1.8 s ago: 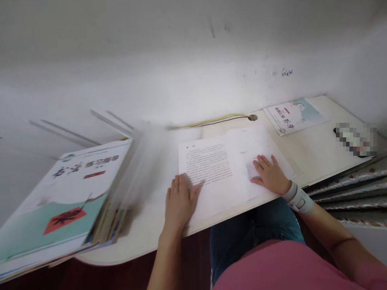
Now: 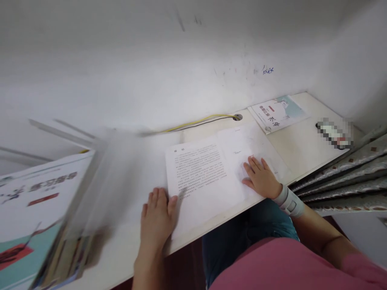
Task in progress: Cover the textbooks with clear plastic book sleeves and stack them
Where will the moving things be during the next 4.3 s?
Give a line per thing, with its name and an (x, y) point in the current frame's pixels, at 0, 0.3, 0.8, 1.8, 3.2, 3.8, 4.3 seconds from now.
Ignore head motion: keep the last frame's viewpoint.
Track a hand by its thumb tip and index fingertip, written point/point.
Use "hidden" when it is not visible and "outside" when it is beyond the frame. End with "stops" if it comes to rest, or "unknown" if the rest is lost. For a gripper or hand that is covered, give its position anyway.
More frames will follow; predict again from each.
pink world history workbook: (220, 169) (223, 170) (222, 174) (245, 159) (239, 167) (244, 165) (247, 163)
clear plastic book sleeve: (226, 169) (229, 170) (228, 172) (236, 164) (233, 167) stops
left hand: (172, 199)/(163, 190) (172, 199)/(164, 189) (174, 196)/(167, 199) (238, 167)/(238, 153) (227, 182)/(225, 172) (231, 185)/(226, 174) (233, 186)/(225, 173)
right hand: (243, 180)/(244, 164) (246, 180)/(246, 164) (234, 195)/(232, 177) (258, 159)/(249, 150) (261, 173)/(255, 154) (271, 178)/(269, 160) (274, 169)/(272, 159)

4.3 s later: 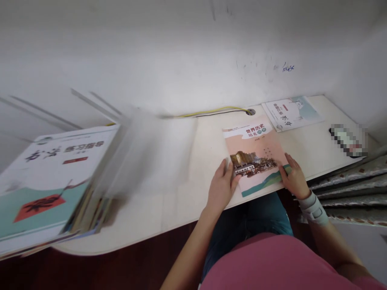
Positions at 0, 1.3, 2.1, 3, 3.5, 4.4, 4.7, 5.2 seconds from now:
pink world history workbook: (255, 157) (249, 154) (243, 160) stops
clear plastic book sleeve: (242, 160) (238, 158) (233, 164) (234, 164) (234, 164) (233, 166) (238, 163) (239, 163)
left hand: (239, 177)/(232, 164) (233, 185)/(228, 166) (210, 185)/(196, 168) (209, 187)/(207, 174) (214, 183)/(204, 167) (217, 191)/(214, 176) (230, 190)/(225, 172) (226, 187)/(222, 171)
right hand: (281, 167)/(280, 157) (239, 201)/(227, 177) (218, 216)/(210, 191) (215, 188)/(210, 172) (211, 176)/(210, 156) (222, 142)/(220, 134) (251, 153)/(250, 141) (253, 154)/(251, 141)

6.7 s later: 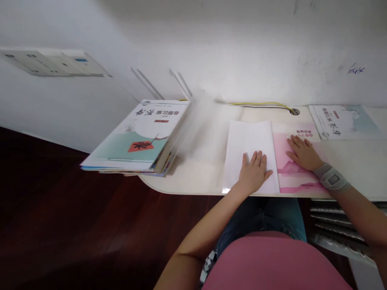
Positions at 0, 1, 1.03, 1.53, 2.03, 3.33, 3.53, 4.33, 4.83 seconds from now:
pink world history workbook: (275, 157) (272, 159) (273, 159) (268, 157) (298, 159) (281, 167) (279, 165) (277, 162) (278, 159)
clear plastic book sleeve: (272, 158) (270, 159) (271, 159) (261, 158) (298, 159) (281, 167) (279, 165) (277, 162) (278, 159)
left hand: (271, 170)/(265, 156) (228, 161)/(228, 147) (224, 160)/(223, 147) (210, 147)/(207, 151) (302, 126)/(304, 125) (279, 156)/(269, 142) (263, 147)/(256, 138) (245, 129)/(243, 129) (266, 135)/(262, 127)
right hand: (288, 152)/(288, 140) (285, 157)/(284, 147) (281, 162)/(281, 151) (265, 180)/(264, 162) unknown

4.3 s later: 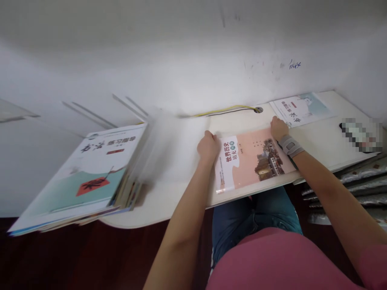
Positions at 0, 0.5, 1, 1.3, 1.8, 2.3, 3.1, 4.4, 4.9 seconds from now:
pink world history workbook: (254, 160) (254, 158) (253, 159) (254, 159) (254, 158) (250, 157) (246, 152) (250, 158) (251, 164)
clear plastic book sleeve: (254, 160) (254, 158) (253, 159) (254, 159) (254, 158) (250, 157) (246, 152) (250, 158) (251, 164)
left hand: (214, 137)/(213, 137) (234, 138)/(230, 131) (244, 144)/(239, 134) (240, 143)/(236, 136) (222, 145)/(212, 140) (218, 139)/(212, 129) (213, 137)/(210, 146) (223, 138)/(219, 141) (214, 157)/(213, 163)
right hand: (273, 123)/(272, 122) (274, 124)/(270, 122) (241, 140)/(241, 136) (263, 137)/(263, 128) (263, 134)/(261, 131) (259, 133)/(258, 132) (272, 121)/(280, 129) (269, 139)/(268, 130) (267, 141)/(265, 131)

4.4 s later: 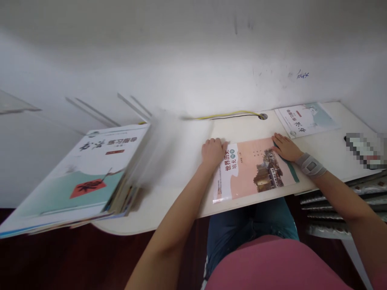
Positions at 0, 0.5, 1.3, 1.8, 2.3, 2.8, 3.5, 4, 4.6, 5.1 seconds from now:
pink world history workbook: (254, 168) (256, 176) hidden hidden (311, 118) (310, 117) (305, 120) stops
clear plastic book sleeve: (254, 168) (256, 176) hidden hidden (311, 118) (310, 117) (305, 120) stops
clear plastic book sleeve: hidden hidden hidden hidden hidden hidden (173, 151) (209, 143) (244, 161) (251, 164)
left hand: (226, 144)/(222, 147) (217, 164)/(215, 170) unknown
right hand: (272, 147)/(271, 137) (271, 149)/(269, 139) (291, 181)/(288, 172) (282, 176)/(279, 173) (283, 176)/(279, 173) (284, 176)/(280, 173) (253, 174)/(249, 171) unknown

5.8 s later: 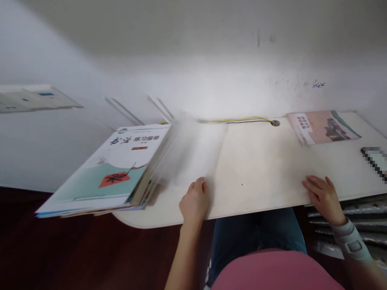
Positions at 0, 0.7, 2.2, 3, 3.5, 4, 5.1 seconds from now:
clear plastic book sleeve: (257, 165) (232, 173) (232, 173) (232, 173) (233, 170) (239, 171) (235, 173)
white and green calligraphy textbook: (114, 167) (109, 166) hidden (241, 163) (238, 166) (238, 167) (232, 168)
left hand: (204, 183)/(203, 179) (136, 164)/(134, 157) unknown
right hand: (311, 189)/(302, 183) (283, 180)/(278, 175) (270, 183)/(266, 177) (280, 179)/(275, 172) (279, 179)/(275, 171) (278, 180)/(274, 172) (268, 185)/(267, 172)

